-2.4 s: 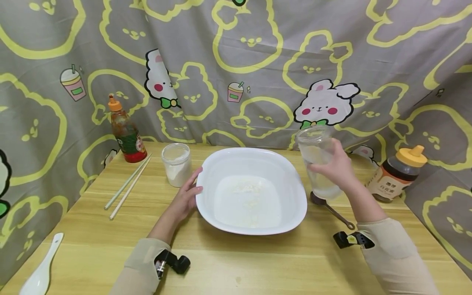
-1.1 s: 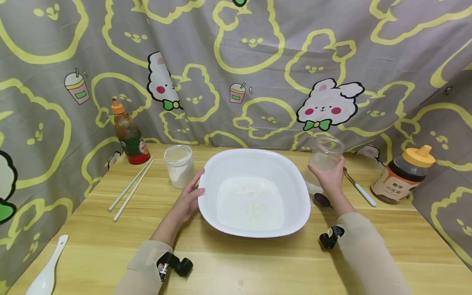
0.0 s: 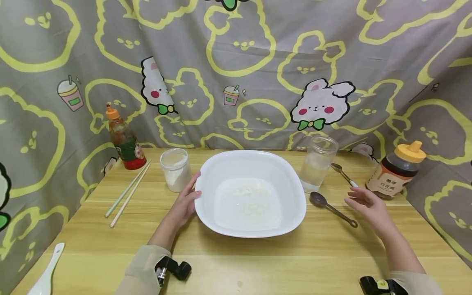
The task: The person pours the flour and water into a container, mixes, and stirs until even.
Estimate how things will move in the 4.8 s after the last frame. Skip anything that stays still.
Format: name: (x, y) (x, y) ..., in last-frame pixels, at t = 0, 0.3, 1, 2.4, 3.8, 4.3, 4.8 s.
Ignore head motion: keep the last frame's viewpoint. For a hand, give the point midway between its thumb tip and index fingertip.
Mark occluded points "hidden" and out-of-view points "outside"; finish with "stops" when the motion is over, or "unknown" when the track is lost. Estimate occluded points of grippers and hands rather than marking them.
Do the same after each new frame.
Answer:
dark brown long-handled spoon: (332, 209) (332, 209) (333, 208) (331, 208) (331, 186) (291, 172) (263, 177)
right hand: (352, 196) (354, 207) (350, 218) (352, 221) (358, 201) (318, 180) (284, 177)

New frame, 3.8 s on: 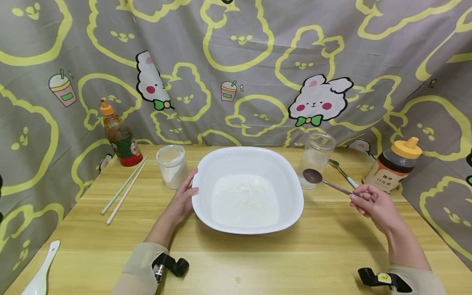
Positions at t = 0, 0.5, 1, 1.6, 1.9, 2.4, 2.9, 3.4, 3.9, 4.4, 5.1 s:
dark brown long-handled spoon: (330, 184) (291, 170) (264, 175) (248, 184) (254, 191) (262, 176) (248, 183) (257, 176) (261, 177) (239, 185) (267, 180)
right hand: (355, 197) (316, 177) (282, 174) (262, 180) (268, 186) (272, 175) (261, 180) (269, 174) (273, 175) (252, 182) (277, 177)

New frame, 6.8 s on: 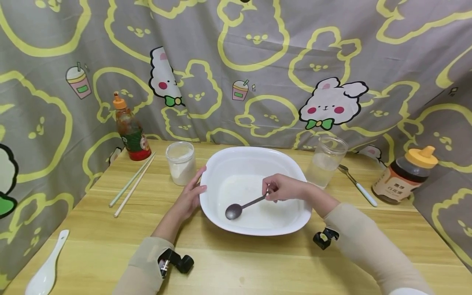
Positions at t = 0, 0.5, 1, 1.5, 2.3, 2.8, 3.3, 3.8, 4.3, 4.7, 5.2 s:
dark brown long-handled spoon: (249, 204) (275, 187) (251, 198) (278, 188) (269, 203) (270, 179) (243, 195) (280, 199) (263, 181) (247, 199) (278, 202)
right hand: (267, 198) (288, 186) (269, 195) (291, 188) (286, 200) (283, 181) (260, 196) (296, 196) (276, 183) (264, 200) (294, 200)

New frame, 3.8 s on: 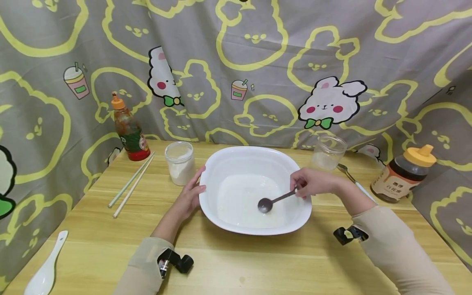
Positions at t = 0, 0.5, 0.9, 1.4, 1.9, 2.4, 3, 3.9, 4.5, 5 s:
dark brown long-handled spoon: (280, 198) (262, 180) (247, 199) (277, 202) (263, 182) (252, 210) (278, 185) (277, 203) (258, 186) (277, 203)
right hand: (295, 195) (275, 182) (263, 199) (293, 200) (276, 186) (270, 207) (291, 186) (293, 200) (272, 190) (293, 201)

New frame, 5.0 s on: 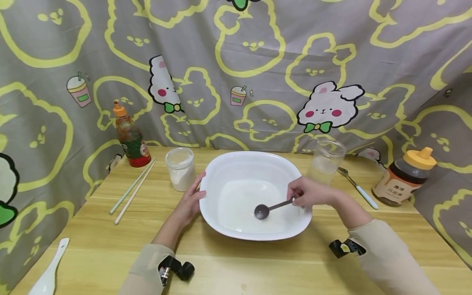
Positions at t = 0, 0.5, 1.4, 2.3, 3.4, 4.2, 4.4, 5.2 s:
dark brown long-handled spoon: (277, 206) (271, 184) (279, 192) (278, 210) (275, 193) (254, 191) (265, 190) (269, 192)
right hand: (292, 205) (283, 186) (292, 193) (294, 206) (289, 194) (270, 191) (280, 191) (284, 193)

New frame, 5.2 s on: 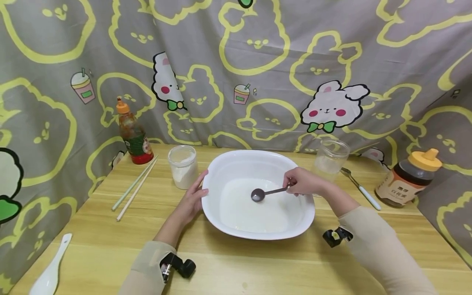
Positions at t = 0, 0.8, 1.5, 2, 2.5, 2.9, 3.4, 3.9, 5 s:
dark brown long-handled spoon: (272, 192) (268, 195) (271, 190) (258, 205) (277, 183) (295, 207) (243, 201) (278, 183) (247, 183)
right hand: (287, 192) (283, 195) (285, 192) (276, 201) (289, 185) (309, 202) (260, 200) (290, 186) (259, 187)

